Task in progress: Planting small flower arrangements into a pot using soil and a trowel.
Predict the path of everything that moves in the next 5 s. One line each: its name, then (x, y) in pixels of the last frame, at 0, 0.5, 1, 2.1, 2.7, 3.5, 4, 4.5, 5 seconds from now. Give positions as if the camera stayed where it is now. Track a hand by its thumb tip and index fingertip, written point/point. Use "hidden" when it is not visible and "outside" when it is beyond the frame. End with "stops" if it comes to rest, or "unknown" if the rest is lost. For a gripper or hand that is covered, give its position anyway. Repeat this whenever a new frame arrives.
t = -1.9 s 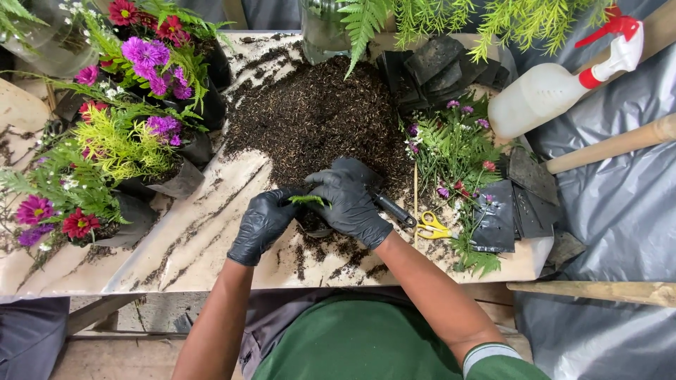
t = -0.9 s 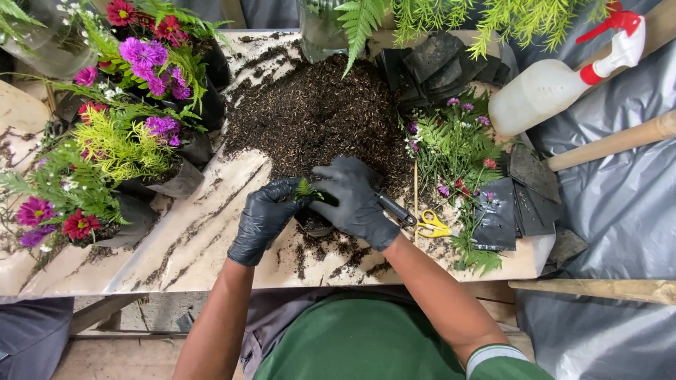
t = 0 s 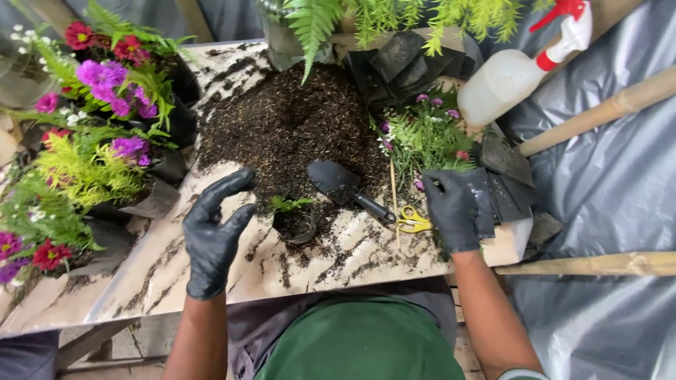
yellow-green fern frond: (418, 135) (418, 135) (424, 140) (356, 175) (349, 187) (310, 171) (310, 179) (311, 180) (381, 137)
left hand: (264, 204)/(252, 179) (295, 220)/(289, 203) (308, 223)/(304, 208) (367, 220)/(362, 212) (326, 231)/(322, 223) (269, 217)/(260, 209) (297, 215)/(284, 196) (293, 218)/(281, 203) (290, 214)/(281, 200)
right hand: (425, 179)/(424, 173) (420, 172)/(428, 170) (445, 155)/(452, 146) (362, 209)/(364, 206) (322, 207)/(330, 209) (341, 169)/(339, 160) (326, 162)/(331, 165) (333, 167)/(336, 166) (408, 154)/(413, 144)

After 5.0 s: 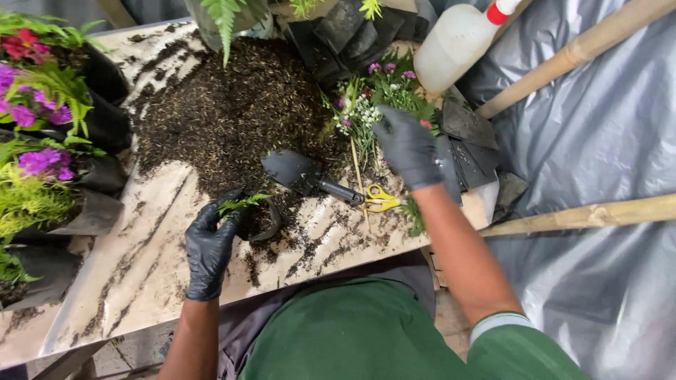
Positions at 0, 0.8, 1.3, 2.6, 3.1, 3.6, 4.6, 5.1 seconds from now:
small fern sprig: (243, 203) (243, 203) (243, 203) (243, 203) (243, 203) (243, 203) (225, 203) (225, 203)
broad green fern frond: (413, 216) (413, 216) (417, 219) (334, 232) (310, 243) (259, 192) (241, 199) (240, 208)
left hand: (247, 210)/(235, 196) (223, 220)/(213, 211) (201, 236)/(199, 221) (347, 242)/(342, 243) (317, 246)/(310, 239) (234, 220)/(218, 211) (254, 209)/(244, 197) (250, 210)/(242, 201)
right hand: (368, 129)/(372, 117) (435, 237)/(439, 220) (438, 230)/(435, 220) (348, 231)/(351, 217) (309, 237)/(313, 226) (278, 188)/(285, 179) (271, 193)/(264, 183) (271, 200)/(262, 191)

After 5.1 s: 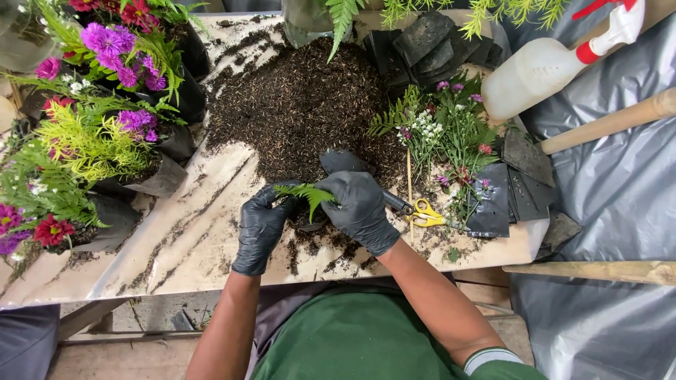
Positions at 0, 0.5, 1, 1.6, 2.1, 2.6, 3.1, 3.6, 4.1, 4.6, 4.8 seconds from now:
left hand: (305, 201)/(299, 191) (311, 201)/(303, 190) (312, 202)/(303, 188) (308, 202)/(301, 190) (305, 197)/(297, 185) (305, 201)/(297, 189) (319, 212)/(304, 179) (307, 205)/(298, 187) (307, 217)/(297, 195) (332, 228)/(298, 188) (330, 222)/(296, 190)
right hand: (324, 196)/(318, 186) (318, 194)/(318, 183) (318, 198)/(318, 192) (315, 195)/(315, 192) (315, 191)/(315, 180) (314, 195)/(311, 184) (316, 199)/(316, 187) (317, 236)/(314, 217) (321, 230)/(319, 208) (388, 233)/(388, 224) (439, 225)/(439, 218)

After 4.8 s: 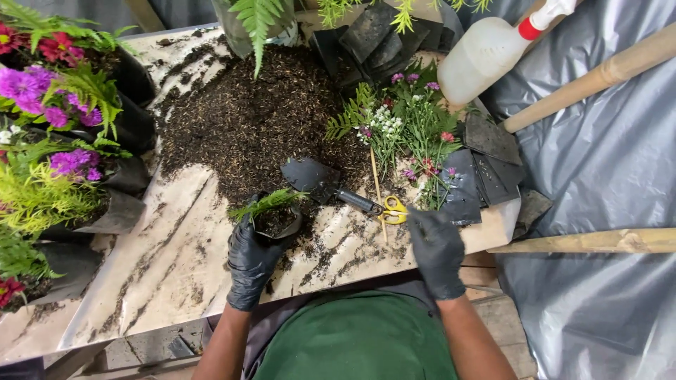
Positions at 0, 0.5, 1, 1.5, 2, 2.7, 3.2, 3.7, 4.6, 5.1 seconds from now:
magenta flower stem: (409, 174) (409, 174) (405, 166) (388, 186) (444, 140) (298, 210) (278, 210) (287, 216) (284, 220) (280, 229)
left hand: (299, 232)/(259, 205) (305, 218)/(258, 205) (302, 219)/(258, 205) (302, 224)/(259, 205) (305, 223)/(263, 203) (299, 232)/(262, 207) (299, 228)/(260, 204) (294, 231)/(266, 212) (299, 232)/(263, 207) (300, 229)/(261, 206)
right hand: (409, 219)/(408, 212) (441, 182)/(449, 172) (414, 192)/(418, 186) (412, 181)/(410, 173) (415, 151)/(418, 150) (290, 215)/(292, 207) (279, 215)/(284, 212) (275, 218)/(284, 216) (266, 219)/(278, 213) (313, 225)/(310, 213)

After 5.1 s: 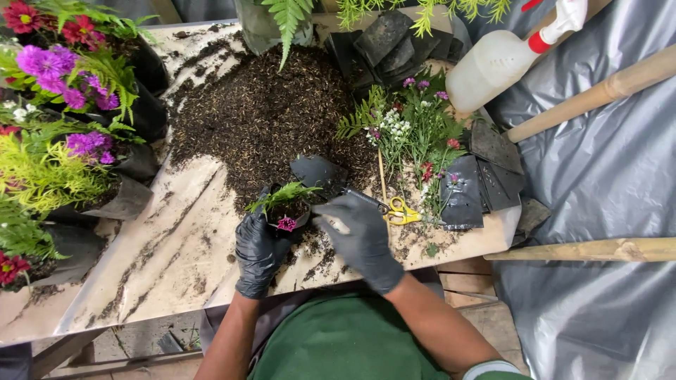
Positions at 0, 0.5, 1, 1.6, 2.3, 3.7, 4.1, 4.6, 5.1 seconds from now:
magenta flower stem: (286, 224) (286, 226) (285, 226) (285, 223) (276, 210) (269, 208) stops
red flower stem: (453, 144) (451, 145) (454, 123) (328, 196) (314, 195) (290, 204) (294, 200) stops
left hand: (305, 225)/(269, 200) (311, 214)/(268, 192) (305, 223)/(272, 204) (299, 223)/(267, 194) (285, 211)/(248, 179) (282, 204)/(255, 181) stops
right hand: (320, 220)/(319, 208) (433, 158)/(440, 162) (453, 138)/(454, 141) (316, 204)/(317, 191) (297, 197)/(297, 183) (291, 204)/(292, 198) (346, 199)/(348, 192) (431, 194)/(439, 189) (383, 158)/(390, 160)

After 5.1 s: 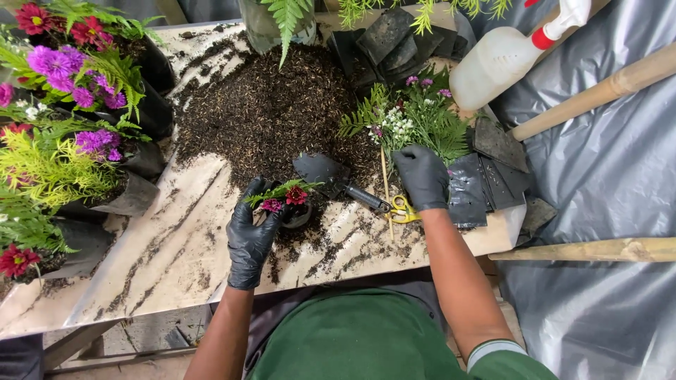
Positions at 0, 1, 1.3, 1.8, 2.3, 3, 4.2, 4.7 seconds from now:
small white flower sprig: hidden (305, 201) (290, 201) (285, 205) (286, 206) (296, 209) (292, 200) (284, 197)
black hand trowel: (337, 182) (337, 182) (337, 182) (337, 182) (337, 182) (337, 182) (341, 182) (356, 184)
left hand: (285, 200)/(259, 177) (285, 201)/(258, 177) (279, 201)/(255, 177) (280, 202)/(257, 177) (281, 207)/(259, 179) (289, 210)/(262, 178) (305, 200)/(268, 162) (292, 192)/(258, 162)
right hand: (387, 155)/(394, 158) (298, 203)/(300, 195) (294, 205)/(298, 198) (288, 204)/(291, 197) (293, 210)/(294, 204) (295, 213)/(299, 203) (357, 206)/(364, 191) (367, 204)/(370, 187)

